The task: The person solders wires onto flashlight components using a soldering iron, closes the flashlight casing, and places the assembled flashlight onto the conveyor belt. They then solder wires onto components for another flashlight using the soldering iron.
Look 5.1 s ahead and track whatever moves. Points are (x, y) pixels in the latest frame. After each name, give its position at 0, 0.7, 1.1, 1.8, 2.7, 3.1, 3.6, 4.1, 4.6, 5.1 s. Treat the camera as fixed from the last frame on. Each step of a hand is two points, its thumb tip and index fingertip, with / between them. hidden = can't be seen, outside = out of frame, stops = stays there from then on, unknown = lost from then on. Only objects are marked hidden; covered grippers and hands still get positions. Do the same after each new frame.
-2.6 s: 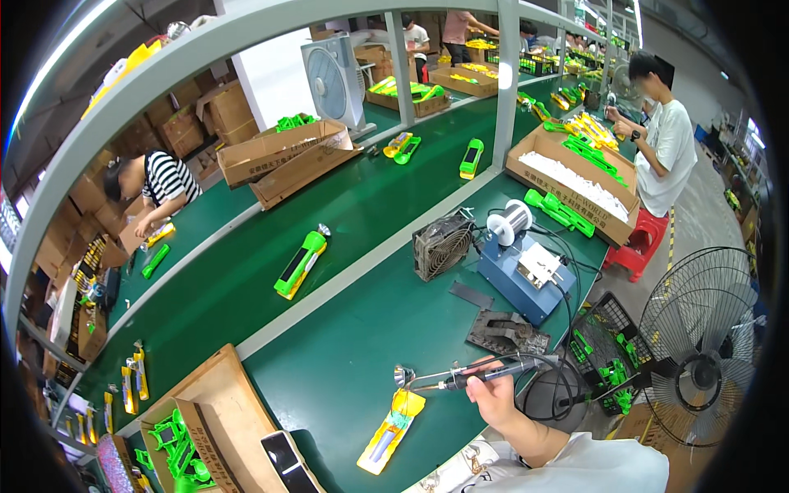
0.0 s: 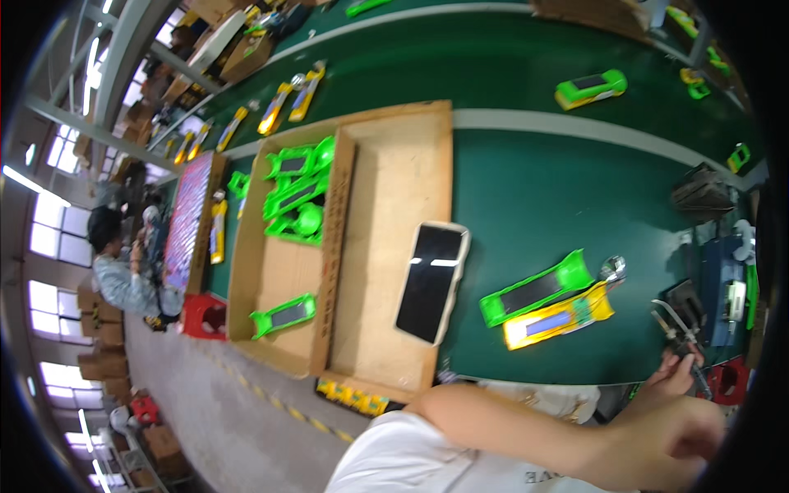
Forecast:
black soldering iron with solder feed tube: (682, 349) (645, 341) (637, 342) (637, 339) (657, 354) (654, 354) (665, 354) (666, 354) (652, 343) (589, 328)
yellow flashlight half with circuit board, wires and reflector: (560, 317) (560, 317) (560, 317) (560, 317) (560, 317) (558, 331) (559, 329) (554, 334) (520, 353) (520, 353)
left hand: (678, 473)/(696, 452) (352, 298)/(349, 292) (357, 295)/(356, 291) (355, 300)/(351, 290) (535, 356)/(546, 323) (529, 355)/(545, 327) (573, 323)/(573, 308) (572, 327)/(572, 324) (503, 338)/(500, 333) (489, 336)/(487, 330)
right hand: (687, 358)/(688, 347) (635, 337)/(644, 328) (630, 340)/(640, 330) (630, 335)/(636, 324) (659, 356)/(662, 345) (658, 358)/(661, 346) (672, 359)/(675, 347) (676, 361)/(675, 347) (660, 350)/(660, 334) (577, 334)/(585, 313)

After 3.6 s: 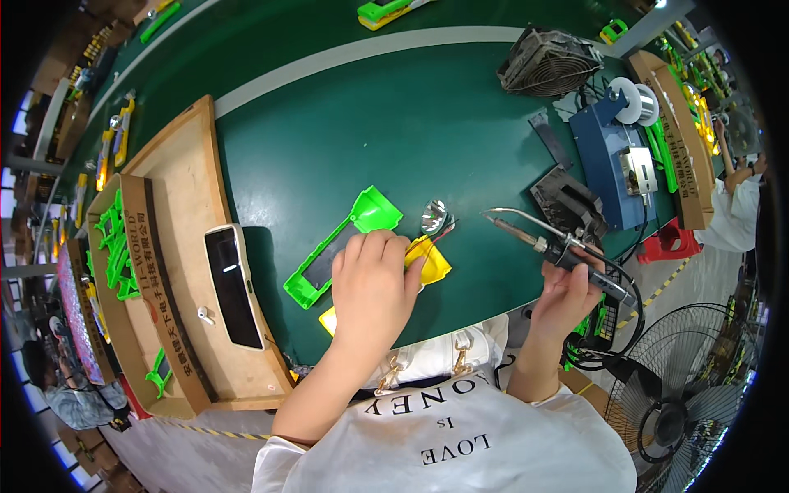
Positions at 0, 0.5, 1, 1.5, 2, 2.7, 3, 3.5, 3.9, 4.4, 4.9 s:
black soldering iron with solder feed tube: (567, 259) (567, 260) (533, 260) (414, 276) (422, 267) (392, 274) (388, 277) (374, 282) stops
yellow flashlight half with circuit board, wires and reflector: (407, 271) (404, 279) (382, 308) stops
left hand: (413, 264)/(403, 247) (403, 275)/(400, 272) (331, 314)/(324, 310) (317, 316)/(312, 311) (319, 319)/(313, 312) (305, 315)/(298, 314) (305, 316)/(298, 314) (309, 308)/(302, 306) stops
right hand: (580, 263)/(579, 245) (587, 265)/(578, 246) (548, 268)/(543, 243) (401, 289)/(403, 258) (422, 277)/(429, 246) (377, 284)/(383, 262) (377, 286)/(387, 260) (360, 290)/(364, 270) stops

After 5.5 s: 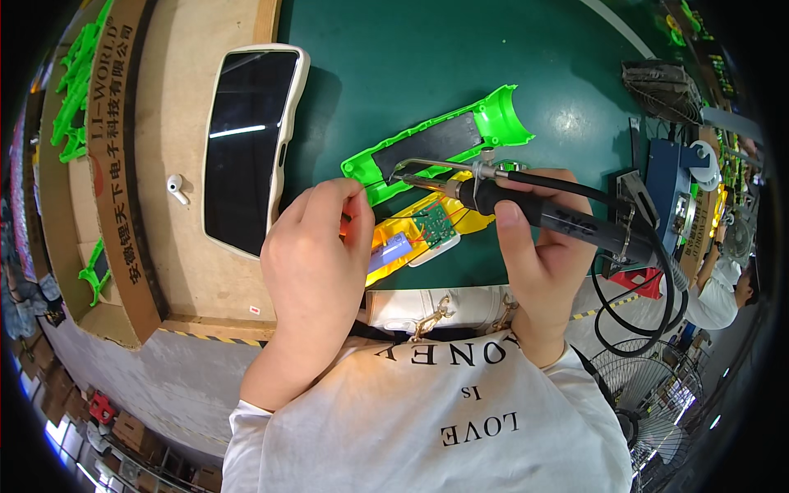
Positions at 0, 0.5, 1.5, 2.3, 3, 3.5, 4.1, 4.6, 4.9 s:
black soldering iron with solder feed tube: (513, 203) (513, 203) (517, 204) (612, 160) (552, 139) (566, 148) (594, 216) (570, 247) (637, 281)
right hand: (495, 208)/(511, 178) (495, 205)/(511, 178) (502, 208)/(519, 178) (628, 172)/(616, 150) (550, 139)/(542, 120) (576, 151)/(570, 134) (588, 230)/(601, 202) (540, 247)/(588, 218) (478, 346)/(483, 335)

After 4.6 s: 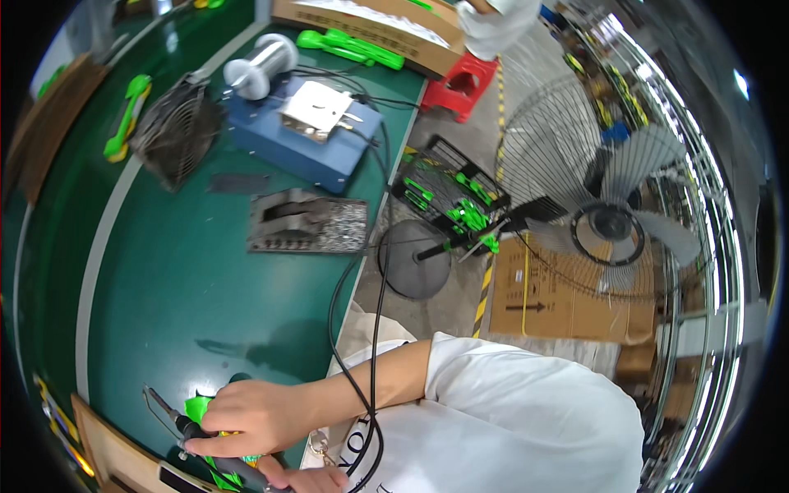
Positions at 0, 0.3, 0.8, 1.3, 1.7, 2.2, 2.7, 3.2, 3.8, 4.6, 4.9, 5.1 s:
black soldering iron with solder feed tube: (216, 454) (203, 471) (222, 473) (177, 482) outside (255, 475) (244, 415) (224, 454) (186, 489) (193, 492) stops
left hand: outside/(269, 456) outside/(244, 492) outside/(212, 488) outside/(225, 489) outside outside/(353, 481) (373, 482)/(341, 468) outside/(295, 458) outside/(220, 487) outside/(224, 489) stops
right hand: (230, 446)/(197, 444) (355, 436)/(352, 426) (530, 234)/(525, 225) (478, 264)/(479, 261) (333, 465)/(297, 451) (250, 469)/(226, 472) (246, 411)/(205, 414) (229, 452)/(201, 449) (515, 235)/(530, 234) (520, 204)/(537, 202) (519, 196)/(538, 194) (517, 194)/(536, 190)

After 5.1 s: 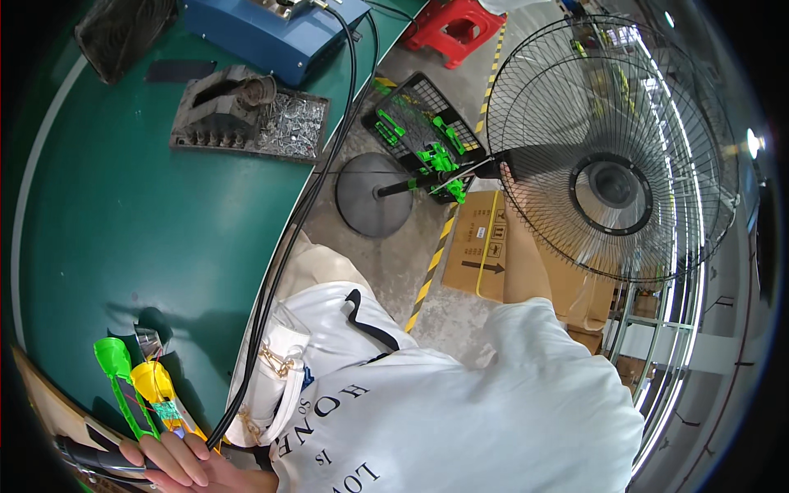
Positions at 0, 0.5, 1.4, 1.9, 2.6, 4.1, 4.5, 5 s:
black soldering iron with solder feed tube: (105, 458) (113, 459) (126, 460) (133, 411) (154, 342) (98, 342) (110, 392) (115, 393)
left hand: (140, 476)/(140, 462) (147, 470)/(141, 455) (145, 470)/(138, 459) (141, 466)/(133, 452) (264, 476)/(204, 468) (155, 406)/(146, 408) (148, 403)/(141, 405) (147, 400)/(140, 399)
right hand: (508, 144)/(527, 147) (505, 149)/(527, 148) (496, 166)/(521, 159) (502, 173)/(526, 171) (356, 438)/(360, 441) (93, 366)/(96, 311) (116, 406)/(106, 380) (119, 406)/(113, 384)

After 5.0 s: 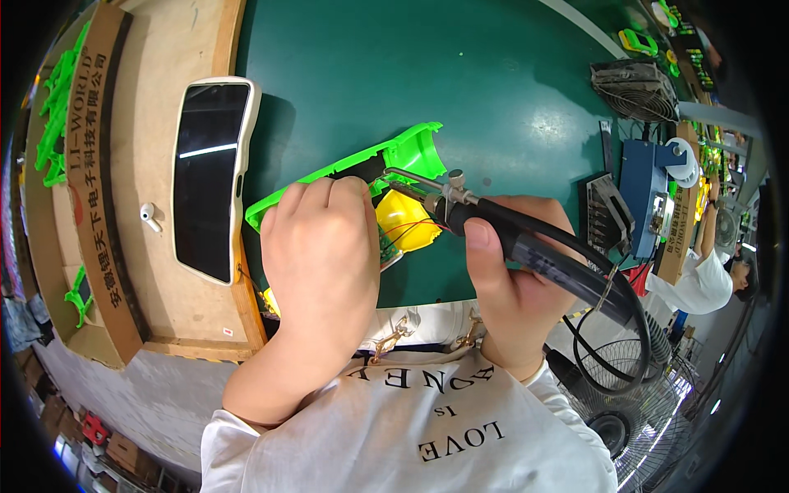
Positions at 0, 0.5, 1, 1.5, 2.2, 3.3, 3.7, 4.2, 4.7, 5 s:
black soldering iron with solder feed tube: (499, 229) (578, 214) (563, 228) (550, 237) (518, 236) (637, 316) (637, 313) (637, 313) (641, 326) (644, 334)
green flashlight casing half with dark panel: (349, 170) (344, 167) (337, 192) (340, 183) stops
left hand: (351, 205)/(353, 196) (304, 236)/(302, 213) (305, 248)/(300, 245) (354, 227)/(350, 218) (343, 232)/(340, 229) (348, 234)/(346, 225) (347, 233)/(346, 223) stops
right hand: (462, 224)/(484, 211) (587, 224)/(588, 209) (557, 232)/(565, 218) (535, 249)/(556, 225) (491, 251)/(531, 213) (640, 309)/(638, 308) stops

